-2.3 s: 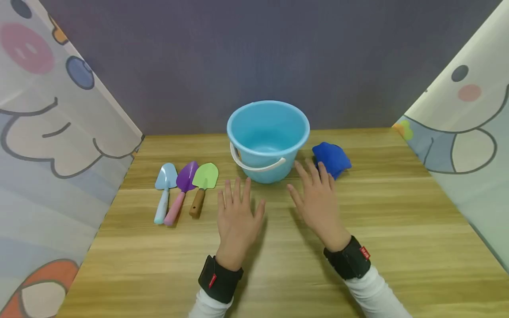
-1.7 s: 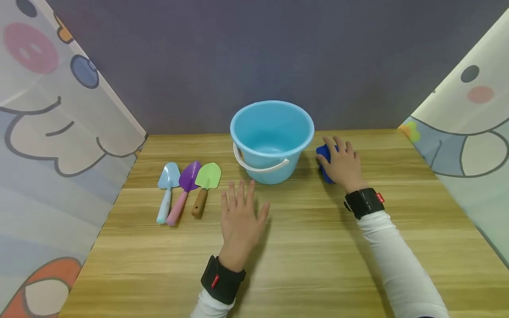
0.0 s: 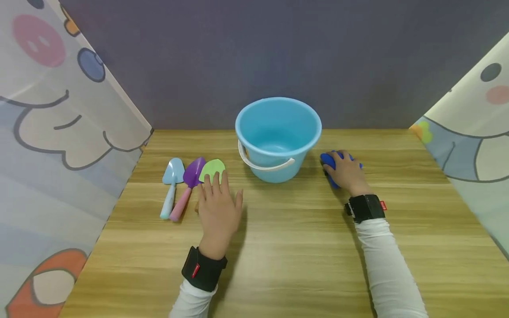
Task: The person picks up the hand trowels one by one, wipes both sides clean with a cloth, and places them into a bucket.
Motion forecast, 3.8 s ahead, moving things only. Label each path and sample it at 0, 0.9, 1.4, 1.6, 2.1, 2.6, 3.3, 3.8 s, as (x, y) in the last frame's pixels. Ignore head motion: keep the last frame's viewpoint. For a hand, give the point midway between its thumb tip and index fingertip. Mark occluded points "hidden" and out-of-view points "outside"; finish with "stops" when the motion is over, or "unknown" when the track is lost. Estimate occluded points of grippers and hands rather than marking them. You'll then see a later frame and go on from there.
green trowel with wooden handle: (211, 174) (211, 179) (216, 176) (216, 170) (208, 155) (214, 141) (258, 132) (269, 144)
left hand: (230, 183) (202, 196) (206, 190) (205, 183) (200, 173) (205, 154) (242, 146) (258, 154)

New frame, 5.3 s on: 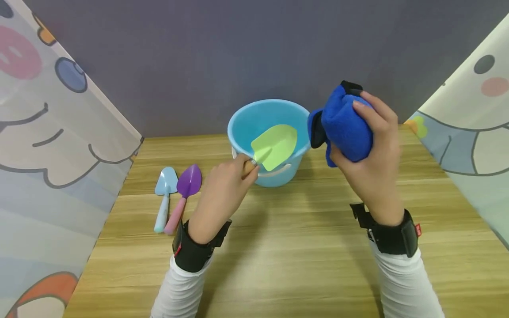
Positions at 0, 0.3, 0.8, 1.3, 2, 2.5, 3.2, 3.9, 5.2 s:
green trowel with wooden handle: (264, 155) (258, 153) hidden hidden (265, 172) (269, 168) (276, 164) (282, 163) (283, 166)
blue cloth with black trim: (342, 124) (293, 144) (278, 146) (278, 146) (285, 146) (291, 145) (299, 143) (311, 139) (356, 122)
left hand: (250, 172) (251, 171) (257, 172) (257, 174) (262, 178) stops
right hand: (348, 122) (292, 150) (267, 151) (267, 153) (277, 150) (282, 148) (288, 142) (303, 134) (359, 108)

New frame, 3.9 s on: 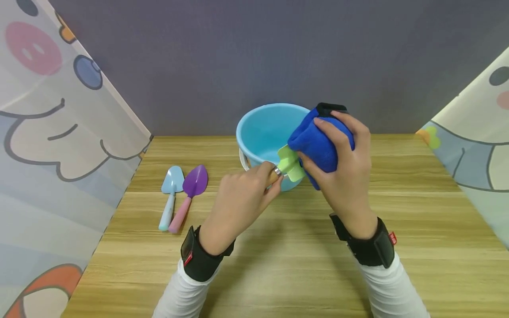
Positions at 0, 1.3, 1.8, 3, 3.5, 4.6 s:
blue cloth with black trim: (320, 143) (366, 128) (370, 126) (317, 151) (292, 155) (291, 158)
left hand: (275, 180) (271, 179) (274, 174) (271, 173) (267, 172) (259, 176)
right hand: (311, 137) (369, 114) (376, 112) (312, 152) (275, 165) (272, 170)

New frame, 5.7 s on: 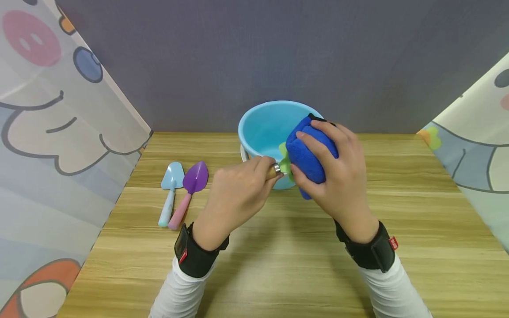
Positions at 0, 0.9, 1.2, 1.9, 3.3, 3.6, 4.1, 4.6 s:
blue cloth with black trim: (309, 153) (319, 155) (322, 155) (323, 157) (346, 144) (352, 142) (366, 135) (377, 131)
right hand: (298, 150) (312, 145) (318, 142) (317, 144) (345, 125) (352, 122) (368, 116) (385, 112)

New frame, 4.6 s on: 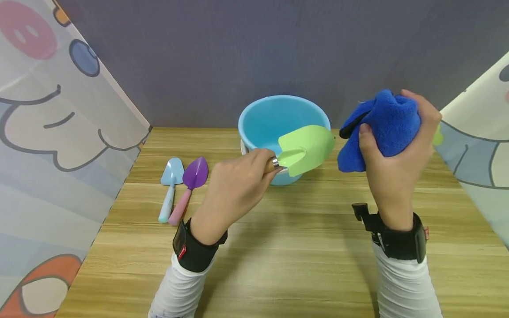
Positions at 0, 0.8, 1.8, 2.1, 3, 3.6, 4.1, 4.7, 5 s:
green trowel with wooden handle: (293, 156) (287, 160) hidden hidden hidden hidden (273, 162) (280, 159) (283, 159)
blue cloth with black trim: (383, 128) (325, 150) (297, 152) (292, 148) (292, 147) (293, 146) (300, 145) (309, 142) (313, 141)
left hand: (274, 166) (279, 169) (270, 170) (262, 168) (261, 167) (262, 165) (271, 163) stops
right hand: (391, 108) (336, 139) (294, 160) (285, 160) (278, 166) (273, 174) (279, 170) (288, 163) (294, 160)

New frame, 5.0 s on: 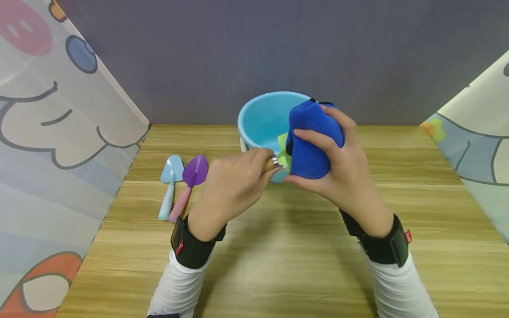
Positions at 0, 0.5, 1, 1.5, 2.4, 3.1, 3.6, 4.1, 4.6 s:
blue cloth with black trim: (314, 139) (324, 134) (332, 129) (347, 124) (385, 114) (305, 146) (281, 153) (284, 154) (286, 153)
left hand: (273, 165) (274, 167) (275, 167) (270, 162) (260, 159) (267, 167) (251, 167) (255, 168) (258, 167)
right hand: (294, 157) (305, 148) (316, 137) (334, 127) (385, 112) (306, 159) (273, 165) (273, 162) (275, 159)

